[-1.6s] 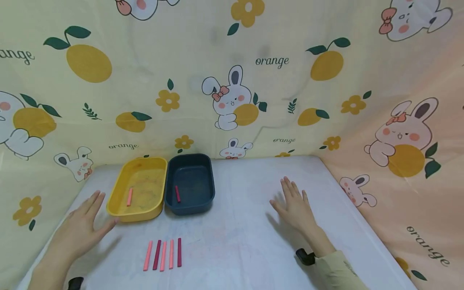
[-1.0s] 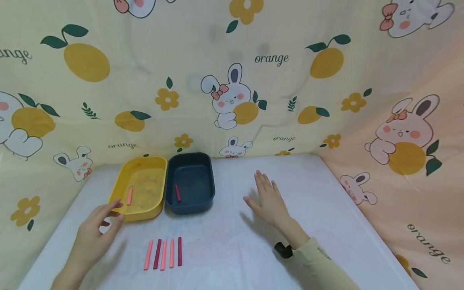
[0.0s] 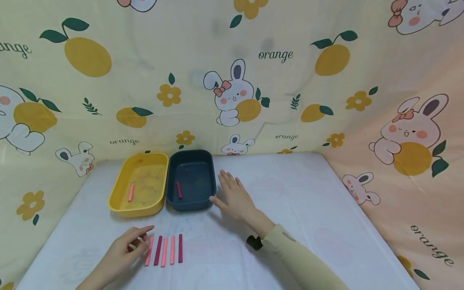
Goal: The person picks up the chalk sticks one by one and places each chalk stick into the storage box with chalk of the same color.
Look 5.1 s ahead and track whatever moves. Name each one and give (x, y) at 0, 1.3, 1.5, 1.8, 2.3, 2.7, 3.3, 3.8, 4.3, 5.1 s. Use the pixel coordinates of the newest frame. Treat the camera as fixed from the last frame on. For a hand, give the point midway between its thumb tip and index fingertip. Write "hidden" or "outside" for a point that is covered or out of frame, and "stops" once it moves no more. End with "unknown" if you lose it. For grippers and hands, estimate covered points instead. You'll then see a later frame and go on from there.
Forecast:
pink chalk stick: (149, 251) (149, 251) (149, 251) (149, 251) (148, 250) (149, 243) (154, 225) (151, 203) (148, 185) (154, 186)
left hand: (158, 234) (162, 244) (162, 244) (160, 244) (158, 243) (159, 236) (161, 216) (157, 195) (153, 178) (160, 180)

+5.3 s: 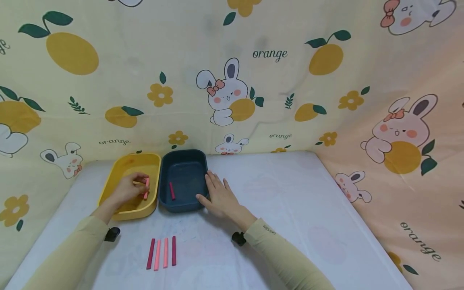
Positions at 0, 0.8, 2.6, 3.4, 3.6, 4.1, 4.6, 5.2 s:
left hand: (153, 183) (155, 186) (148, 198) (167, 231) (165, 234) (164, 239) (163, 241) (161, 243)

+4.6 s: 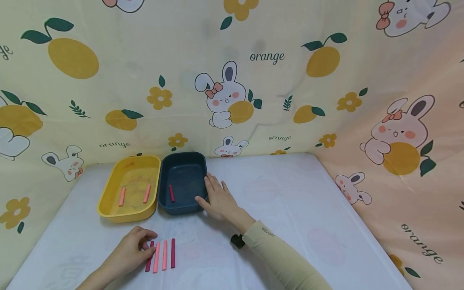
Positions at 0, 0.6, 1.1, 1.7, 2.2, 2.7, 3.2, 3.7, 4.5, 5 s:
dark red chalk stick: (150, 256) (146, 257) (145, 256) (149, 245) (156, 225) (163, 207) (171, 192) (180, 187) (195, 190) (196, 191)
left hand: (162, 243) (160, 245) (159, 243) (161, 232) (164, 214) (169, 195) (176, 182) (185, 177) (200, 180) (201, 182)

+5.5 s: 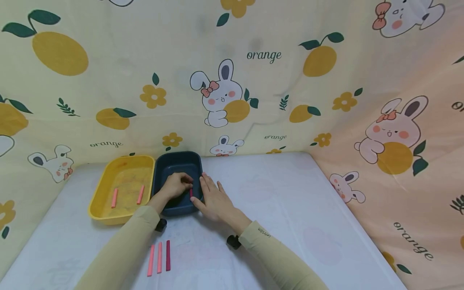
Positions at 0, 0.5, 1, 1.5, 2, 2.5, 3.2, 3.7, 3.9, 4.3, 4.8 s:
left hand: (197, 183) (193, 180) (182, 176) (174, 188) (169, 210) (162, 235) (160, 248) (163, 250) stops

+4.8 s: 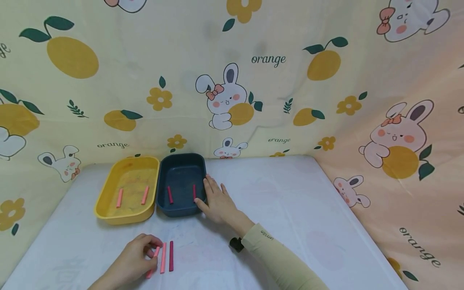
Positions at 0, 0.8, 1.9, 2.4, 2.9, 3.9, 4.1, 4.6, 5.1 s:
pink chalk stick: (153, 263) (150, 250) (142, 207) (139, 196) (134, 192) (136, 191) (137, 192) (138, 195) (139, 196)
left hand: (165, 253) (161, 240) (148, 197) (143, 188) (139, 185) (141, 184) (142, 185) (145, 189) (146, 191)

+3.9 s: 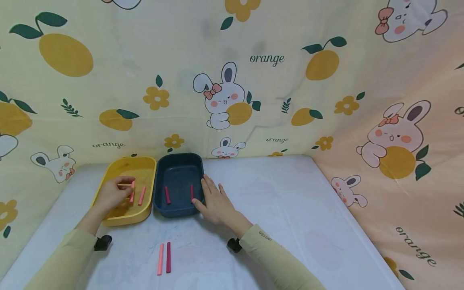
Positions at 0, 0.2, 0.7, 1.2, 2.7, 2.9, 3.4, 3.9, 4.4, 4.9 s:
left hand: (138, 184) (139, 186) (142, 190) (143, 191) (158, 203) (164, 214) (170, 239) (170, 247) (172, 249) (172, 252)

